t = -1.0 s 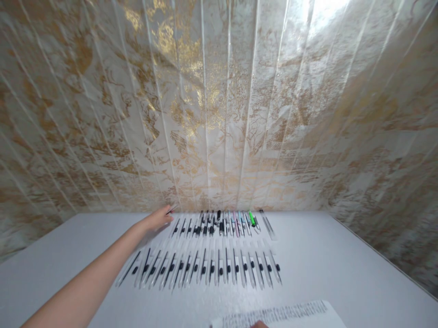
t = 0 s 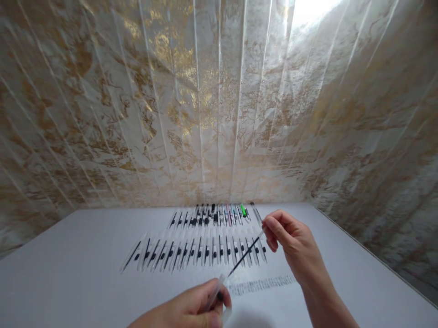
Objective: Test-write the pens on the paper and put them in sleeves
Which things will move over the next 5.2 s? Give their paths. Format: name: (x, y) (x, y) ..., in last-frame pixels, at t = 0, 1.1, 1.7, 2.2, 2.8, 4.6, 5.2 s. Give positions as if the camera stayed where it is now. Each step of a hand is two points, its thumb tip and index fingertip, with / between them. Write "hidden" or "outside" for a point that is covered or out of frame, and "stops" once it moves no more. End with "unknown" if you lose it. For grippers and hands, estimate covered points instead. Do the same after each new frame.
translucent pen barrel: (216, 292) (213, 295) (209, 281) (205, 281) (206, 283) hidden (195, 291)
thin black pen refill: (246, 252) (220, 279) hidden hidden hidden hidden hidden
small black pen cap: hidden hidden hidden (227, 264) (220, 261) (210, 278) hidden
left hand: (226, 322)/(230, 315) outside/(227, 318) (216, 301)/(223, 285) (219, 307)/(218, 289) (213, 313)/(214, 291) unknown
right hand: (265, 216)/(266, 228) (227, 248)/(227, 257) (215, 291)/(213, 291) (226, 267)/(224, 266) (218, 262)/(219, 261) (208, 279)/(210, 279) (204, 274)/(215, 294)

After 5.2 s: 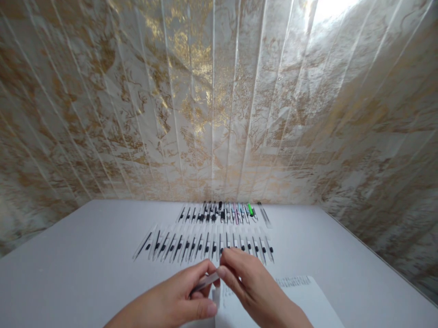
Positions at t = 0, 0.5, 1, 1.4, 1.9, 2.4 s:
translucent pen barrel: (207, 282) (207, 278) (209, 278) (210, 277) (213, 275) (216, 270)
left hand: (219, 313)/(213, 295) (218, 301)/(216, 287) (219, 301)/(217, 286) (220, 299)/(219, 284) (218, 294)/(218, 282) (212, 286)/(217, 272)
right hand: (216, 266)/(226, 285) (218, 261)/(227, 280) (218, 259)/(231, 283) (219, 261)/(231, 281) (222, 255)/(233, 282) (221, 253)/(232, 277)

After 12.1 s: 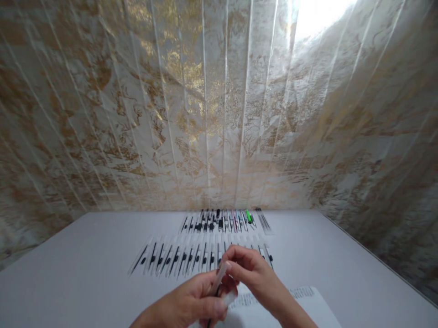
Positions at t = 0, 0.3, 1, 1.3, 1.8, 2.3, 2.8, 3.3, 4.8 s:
translucent pen barrel: (216, 284) (217, 287) (213, 289) (209, 285) (207, 291) (223, 275) (229, 276) stops
thin black pen refill: (219, 282) (243, 259) hidden hidden hidden hidden hidden hidden hidden
small black pen cap: hidden hidden hidden (213, 283) (213, 291) (241, 250) (239, 263) (240, 267) (237, 272)
left hand: (229, 309)/(226, 304) (226, 314)/(232, 305) (225, 269)/(231, 276) (218, 256)/(218, 257) (219, 257)/(214, 264) (228, 273)/(229, 272) (234, 287)/(237, 289) (235, 289)/(239, 290) (230, 285)/(234, 285)
right hand: (221, 262)/(225, 272) (258, 229)/(258, 238) (237, 257)/(232, 243) (221, 283)/(215, 282) (215, 287)/(214, 296) (243, 255)/(240, 256) (239, 263)/(235, 267) (238, 267)/(235, 268) (235, 261)/(245, 278)

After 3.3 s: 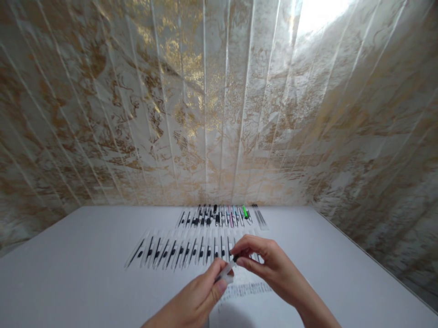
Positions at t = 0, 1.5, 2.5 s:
left hand: (231, 278)/(235, 280) (226, 276)/(230, 275) (223, 273)/(227, 275)
right hand: (234, 258)/(231, 260) (231, 253)/(240, 269) (231, 255)/(238, 268)

